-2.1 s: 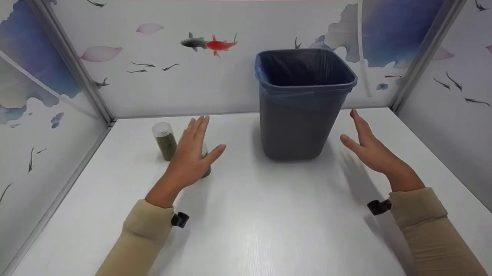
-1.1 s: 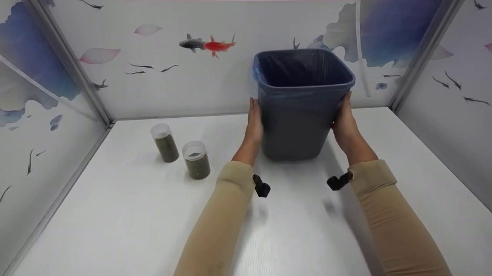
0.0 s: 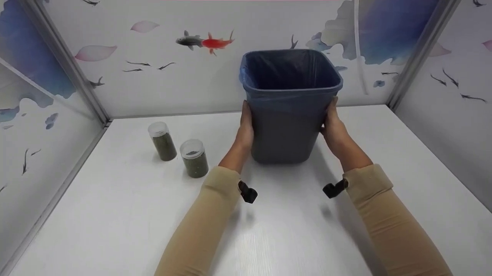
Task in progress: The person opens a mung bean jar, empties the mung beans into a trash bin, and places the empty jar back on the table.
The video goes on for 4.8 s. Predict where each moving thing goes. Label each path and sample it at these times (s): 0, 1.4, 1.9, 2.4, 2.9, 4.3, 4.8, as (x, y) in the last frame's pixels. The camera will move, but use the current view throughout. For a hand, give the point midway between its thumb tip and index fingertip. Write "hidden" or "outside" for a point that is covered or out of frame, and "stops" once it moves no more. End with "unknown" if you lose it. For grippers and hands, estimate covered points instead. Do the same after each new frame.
gray trash bin with blue liner: (288, 106) (272, 120) (271, 125) (272, 126) hidden (263, 125) (263, 125)
left hand: (250, 102) (230, 119) (229, 125) (229, 126) (205, 118) (202, 153) (201, 155)
right hand: (333, 97) (318, 115) (318, 121) (318, 120) unknown

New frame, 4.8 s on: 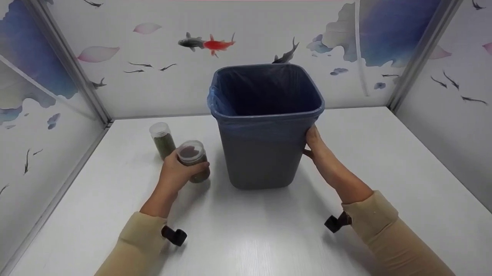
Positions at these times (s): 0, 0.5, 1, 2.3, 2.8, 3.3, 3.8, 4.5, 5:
wide clear jar of mung beans: (195, 165) (211, 173) (251, 201) (262, 210) (265, 213) stops
clear round jar lid: (191, 150) (206, 156) (250, 181) (263, 193) (264, 195) stops
left hand: (203, 156) (221, 162) (263, 186) (274, 203) (279, 204) stops
right hand: (311, 121) (311, 121) (311, 121) (332, 144) (268, 187) (260, 196) stops

